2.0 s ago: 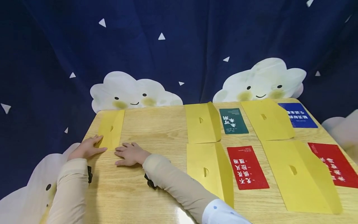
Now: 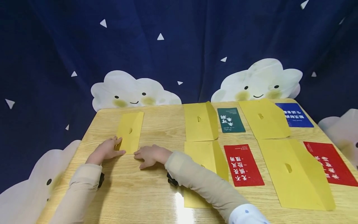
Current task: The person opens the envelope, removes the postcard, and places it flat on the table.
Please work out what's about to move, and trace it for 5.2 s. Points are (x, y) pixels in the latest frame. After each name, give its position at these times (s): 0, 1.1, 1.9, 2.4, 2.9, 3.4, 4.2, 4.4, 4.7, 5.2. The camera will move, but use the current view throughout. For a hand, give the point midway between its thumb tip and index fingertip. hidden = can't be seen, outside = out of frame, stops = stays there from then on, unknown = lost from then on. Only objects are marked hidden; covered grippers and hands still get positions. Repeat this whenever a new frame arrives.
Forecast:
yellow envelope: (130, 132) (140, 138) (146, 143) (149, 147) stops
left hand: (125, 145) (136, 152) (142, 158) (144, 162) (147, 150) (154, 143) (153, 145) stops

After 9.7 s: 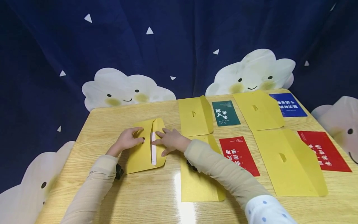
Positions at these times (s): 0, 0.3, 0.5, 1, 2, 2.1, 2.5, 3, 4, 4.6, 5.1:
white postcard with red stripe: (153, 148) (154, 148) (154, 148) (154, 148) (157, 147) (158, 146) (160, 145) (162, 145) (163, 145) (162, 142) (169, 138)
left hand: (145, 134) (147, 134) (147, 135) (148, 135) (148, 135) (148, 135) (148, 135) (150, 136) (155, 136) stops

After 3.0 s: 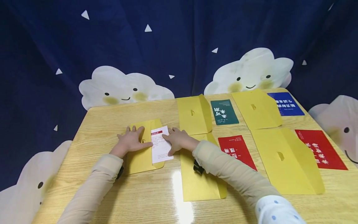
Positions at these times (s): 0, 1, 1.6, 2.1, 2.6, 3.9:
white postcard with red stripe: (162, 144) (161, 145) (162, 140) (169, 136) (172, 133) (174, 139)
right hand: (166, 145) (167, 144) (170, 139) (177, 134) (181, 129) (182, 136)

